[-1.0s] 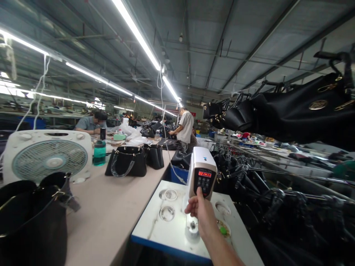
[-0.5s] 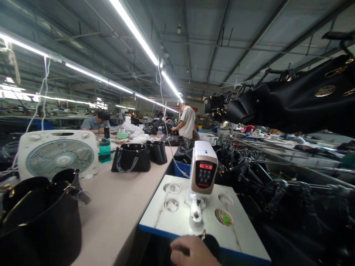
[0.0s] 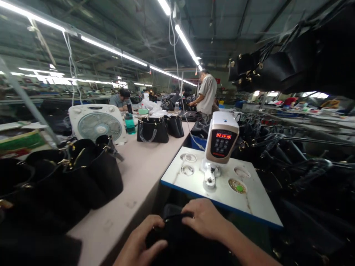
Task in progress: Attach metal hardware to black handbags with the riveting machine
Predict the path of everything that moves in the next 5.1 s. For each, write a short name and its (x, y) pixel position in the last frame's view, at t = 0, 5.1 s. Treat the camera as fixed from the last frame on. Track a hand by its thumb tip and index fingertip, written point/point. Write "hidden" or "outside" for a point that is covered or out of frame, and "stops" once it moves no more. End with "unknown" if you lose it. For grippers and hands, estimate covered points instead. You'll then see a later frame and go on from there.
black handbag with gold hardware: (180, 242) outside
black handbag with plastic-wrapped handles: (153, 131) (145, 146)
left hand: (162, 241)/(163, 231) (154, 151)/(153, 154)

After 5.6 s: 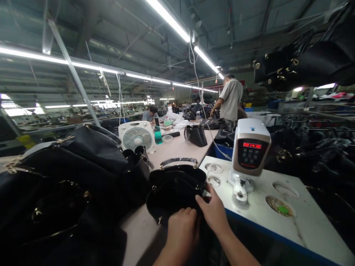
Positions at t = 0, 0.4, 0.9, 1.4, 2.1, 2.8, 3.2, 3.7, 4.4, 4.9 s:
black handbag with plastic-wrapped handles: (176, 194) (186, 204) (196, 225) outside (226, 264) (235, 260) outside outside outside outside
left hand: (195, 219)/(196, 222) (202, 211)/(212, 197) (193, 190)/(200, 174) (224, 231)/(215, 203) (211, 216)/(220, 207) (211, 219)/(221, 218) (212, 260)/(225, 258) outside (222, 248)/(222, 253) outside
right hand: (199, 194)/(204, 181) (222, 197)/(216, 182) (229, 182)/(219, 175) (222, 201)/(212, 198) (226, 222)/(218, 202) (243, 226)/(227, 222) outside outside outside outside

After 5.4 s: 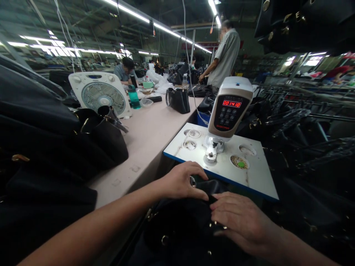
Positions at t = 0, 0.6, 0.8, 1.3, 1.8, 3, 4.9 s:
black handbag with plastic-wrapped handles: (191, 228) (206, 224) (213, 227) (209, 200) (208, 188) (208, 197) (209, 167)
left hand: (210, 203)/(209, 187) (230, 203)/(227, 205) (225, 195)/(229, 195) (215, 183)/(216, 183) (211, 168)/(211, 170) (210, 179)/(212, 185) (206, 152)/(203, 153)
right hand: (215, 229)/(212, 224) (219, 217)/(216, 217) (225, 202)/(224, 206) (215, 171)/(219, 178) (212, 158)/(215, 168) (218, 171)/(220, 179) (215, 150)/(214, 155)

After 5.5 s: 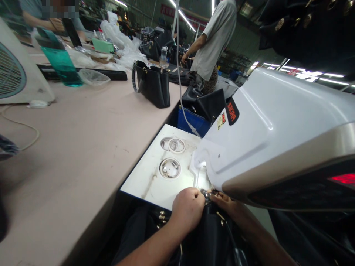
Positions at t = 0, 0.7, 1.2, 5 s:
black handbag with plastic-wrapped handles: (206, 236) (201, 243) (205, 243) (199, 235)
left hand: (200, 199)/(197, 208) (203, 205)/(196, 215) (203, 201)/(199, 210) (198, 193)/(194, 202)

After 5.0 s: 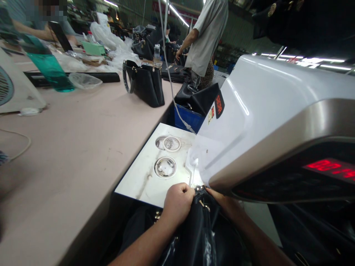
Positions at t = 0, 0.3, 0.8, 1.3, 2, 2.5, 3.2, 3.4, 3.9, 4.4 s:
black handbag with plastic-wrapped handles: (195, 233) (195, 234) (195, 235) outside outside outside hidden outside outside hidden
left hand: (192, 190)/(189, 199) (192, 191)/(190, 200) (192, 192)/(189, 201) (210, 251)/outside outside outside unknown
right hand: (207, 194)/(200, 189) (206, 194)/(201, 190) (204, 196)/(200, 194) (223, 248)/(222, 248) outside outside outside outside outside outside

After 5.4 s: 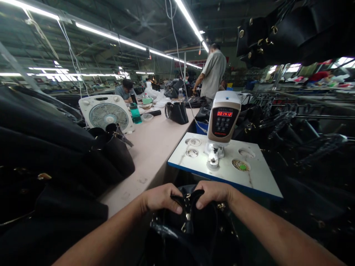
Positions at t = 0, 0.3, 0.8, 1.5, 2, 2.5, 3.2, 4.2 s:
black handbag with plastic-wrapped handles: (190, 229) (190, 237) (189, 232) (188, 227) (190, 222) (190, 220) (209, 211) (213, 225)
left hand: (181, 219)/(183, 215) (184, 223)/(187, 213) (189, 191)/(188, 197) (183, 213)/(196, 206) (184, 216)/(190, 204) (186, 208)/(186, 203) (198, 188)/(192, 185) (216, 213)/(213, 205)
right hand: (198, 212)/(194, 209) (196, 211)/(193, 215) (192, 198)/(192, 210) (187, 195)/(189, 206) (197, 203)/(192, 207) (202, 196)/(204, 201) (211, 190)/(201, 183) (207, 225)/(206, 211)

